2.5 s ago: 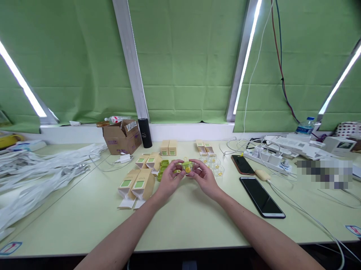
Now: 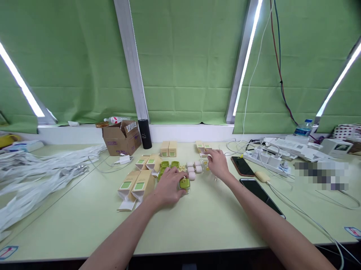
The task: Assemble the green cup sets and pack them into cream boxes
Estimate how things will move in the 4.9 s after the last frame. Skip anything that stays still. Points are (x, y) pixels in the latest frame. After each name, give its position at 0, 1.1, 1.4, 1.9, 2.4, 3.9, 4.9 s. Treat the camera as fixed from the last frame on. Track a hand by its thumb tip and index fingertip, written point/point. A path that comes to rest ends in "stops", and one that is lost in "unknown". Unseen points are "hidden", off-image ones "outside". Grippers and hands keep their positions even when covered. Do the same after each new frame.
cream box with green label: (201, 148) (194, 139) (187, 139) (176, 155) (191, 177) (188, 167) (189, 169)
left hand: (185, 192)/(188, 181) (181, 171)/(181, 170) (177, 163)/(178, 158) (176, 164)/(178, 157) (182, 174)/(183, 166) (183, 175)/(176, 160) (186, 178)/(187, 167)
right hand: (210, 158)/(204, 155) (199, 149)/(195, 147) (191, 166)/(183, 152) (192, 183)/(185, 176) (195, 177)/(196, 161) (195, 176)/(197, 162) (198, 169)/(192, 163)

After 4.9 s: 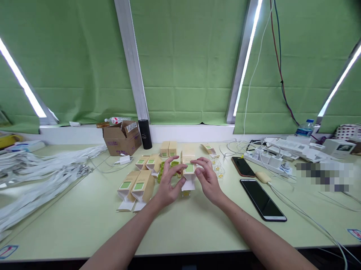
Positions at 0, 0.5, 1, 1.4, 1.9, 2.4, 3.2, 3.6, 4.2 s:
right hand: (197, 169)/(192, 163) (193, 176)/(190, 164) (192, 173)/(191, 163) (192, 171)/(190, 165) (192, 172)/(190, 165) (193, 170)/(192, 163) (195, 171)/(191, 163) (193, 174)/(189, 165) (191, 177)/(188, 166)

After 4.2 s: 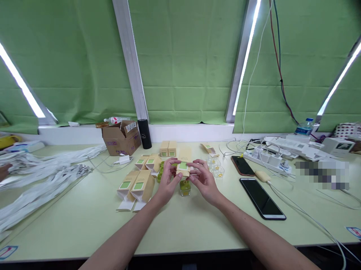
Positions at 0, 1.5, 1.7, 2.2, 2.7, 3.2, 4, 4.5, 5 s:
green and clear cup set: (185, 188) (185, 188) (185, 188) (185, 188) (185, 188) (185, 188) (185, 187) (190, 188) (196, 176)
cream box with green label: (184, 163) (184, 162) (184, 162) (182, 159) (184, 158) (177, 155) (175, 163) (175, 175) (180, 182)
left hand: (182, 172)/(180, 164) (184, 173)/(182, 165) (184, 173)/(182, 167) (183, 172)/(179, 162) (180, 169)/(179, 159) (177, 165)/(171, 156) (176, 171)/(173, 160) (172, 183)/(171, 174) (175, 190)/(176, 178)
right hand: (190, 177)/(188, 166) (191, 173)/(188, 165) (191, 173)/(188, 165) (191, 174)/(194, 156) (191, 178)/(196, 157) (190, 188)/(178, 182) (188, 193)/(184, 183) (194, 193)/(188, 184) (196, 180)/(193, 171)

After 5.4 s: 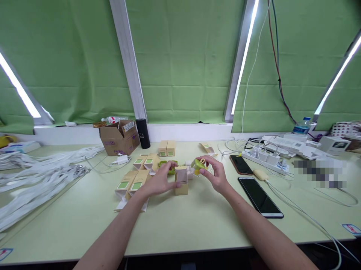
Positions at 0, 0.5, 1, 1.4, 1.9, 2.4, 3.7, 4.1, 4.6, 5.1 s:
green and clear cup set: (198, 167) (195, 165) (190, 166) (190, 166) (191, 166) (187, 173) (184, 182) stops
left hand: (180, 185)/(176, 170) (180, 174)/(182, 175) (181, 174)/(182, 167) (179, 175)/(182, 165) (174, 180)/(180, 164) (175, 180)/(180, 164) (179, 179)/(182, 164) stops
right hand: (199, 169)/(197, 161) (199, 166)/(198, 158) (192, 169)/(192, 160) (192, 168)/(191, 160) (193, 168)/(192, 161) (189, 177)/(187, 168) (187, 179)/(185, 180) (185, 180)/(185, 181) (185, 181)/(185, 182) (194, 170)/(195, 167)

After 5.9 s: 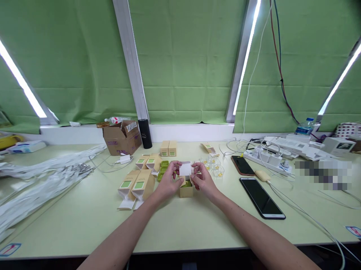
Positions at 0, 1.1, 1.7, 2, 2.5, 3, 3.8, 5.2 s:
left hand: (184, 180)/(181, 167) (182, 180)/(184, 179) (177, 180)/(181, 180) (181, 183)/(180, 183) (181, 186)/(181, 186) (181, 187)/(180, 189) (179, 179)/(181, 179) (177, 176)/(172, 185)
right hand: (191, 176)/(193, 169) (189, 179)/(190, 174) (192, 182)/(192, 182) (192, 182)/(192, 183) (193, 184)/(192, 186) (193, 186)/(192, 188) (194, 189)/(191, 184) (195, 179)/(193, 174)

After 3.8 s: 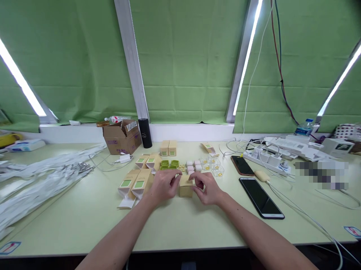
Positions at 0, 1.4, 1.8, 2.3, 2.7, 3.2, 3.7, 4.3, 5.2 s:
cream box with green label: (186, 186) (185, 184) (185, 184) (186, 182) (183, 176) (182, 151) (183, 151) (181, 145) (181, 146)
left hand: (179, 178)/(181, 179) (177, 176)/(172, 185) (175, 173)/(173, 181) (188, 187)/(190, 171) (182, 178)/(188, 165) (181, 152)/(185, 146) (182, 155)/(186, 147) (185, 162)/(186, 154) (189, 151)/(185, 146)
right hand: (194, 189)/(191, 184) (195, 179)/(193, 174) (198, 177)/(195, 174) (200, 177)/(196, 173) (199, 177)/(195, 172) (197, 178)/(193, 174) (195, 180)/(190, 177) (193, 181)/(189, 178) (192, 182)/(188, 178)

